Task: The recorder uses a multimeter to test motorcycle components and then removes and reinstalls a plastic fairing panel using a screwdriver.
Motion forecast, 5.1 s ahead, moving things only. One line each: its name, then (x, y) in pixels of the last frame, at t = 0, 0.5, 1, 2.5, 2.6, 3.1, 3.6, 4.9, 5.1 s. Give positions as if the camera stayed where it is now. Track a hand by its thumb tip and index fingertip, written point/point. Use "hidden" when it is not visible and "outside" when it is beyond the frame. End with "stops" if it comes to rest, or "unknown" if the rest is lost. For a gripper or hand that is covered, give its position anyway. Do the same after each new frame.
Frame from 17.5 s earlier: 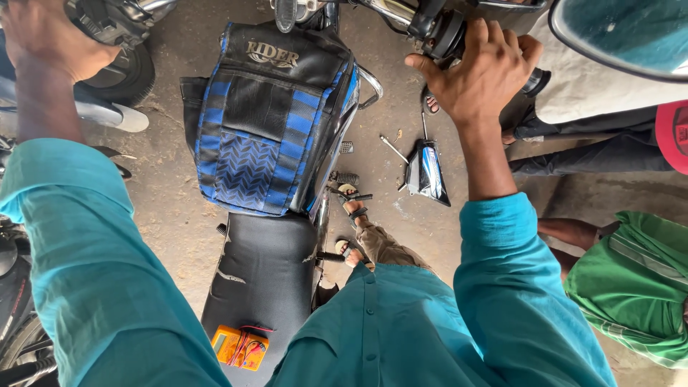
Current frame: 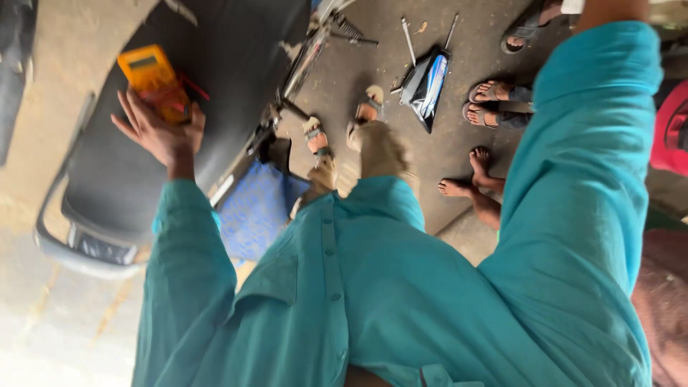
orange multimeter with leads: (157, 83) (157, 83) (157, 83) (155, 118) (160, 133) (249, 212) (304, 206) (251, 252) (243, 260)
left hand: (191, 109)/(127, 85) (198, 118)/(114, 119) (306, 220)/(262, 220) (188, 123)/(137, 131) (190, 134)/(144, 145) (261, 209)/(248, 212) (341, 218)/(279, 208) (267, 260)/(239, 241) (262, 265)/(234, 247)

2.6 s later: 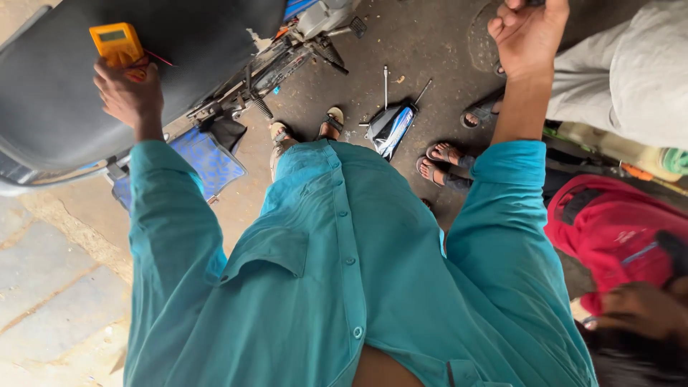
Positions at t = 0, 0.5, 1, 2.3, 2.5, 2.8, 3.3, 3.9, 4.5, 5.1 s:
orange multimeter with leads: (123, 53) (187, 157) (242, 131) (188, 167) (179, 172) (175, 177) (176, 181) (247, 183) (342, 167) (327, 145)
left hand: (154, 68)/(102, 59) (197, 160)/(185, 162) (258, 169)/(203, 137) (181, 201)/(161, 177) (175, 206)/(155, 183) (168, 212)/(151, 190) (170, 219)/(149, 197) (241, 230)/(216, 198) (335, 203)/(303, 173) (272, 111)/(256, 112)
right hand: outside outside (289, 118)/(268, 90) outside outside outside outside (250, 230)/(265, 192) (339, 171)/(338, 170) (316, 136)/(319, 130)

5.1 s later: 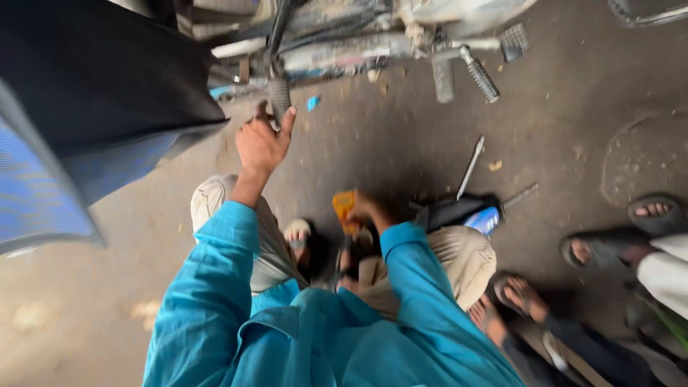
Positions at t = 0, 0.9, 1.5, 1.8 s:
orange multimeter with leads: (348, 212) (339, 201) stops
black and blue fairing panel: (462, 217) (476, 238) (477, 240) (563, 235)
left hand: (293, 111)/(259, 101) (296, 99)/(281, 104) (292, 103)/(284, 106) (289, 109)/(268, 113)
right hand: (344, 194)/(351, 186) (470, 253)/(488, 264) (461, 256)/(463, 269) (503, 268)/(512, 278)

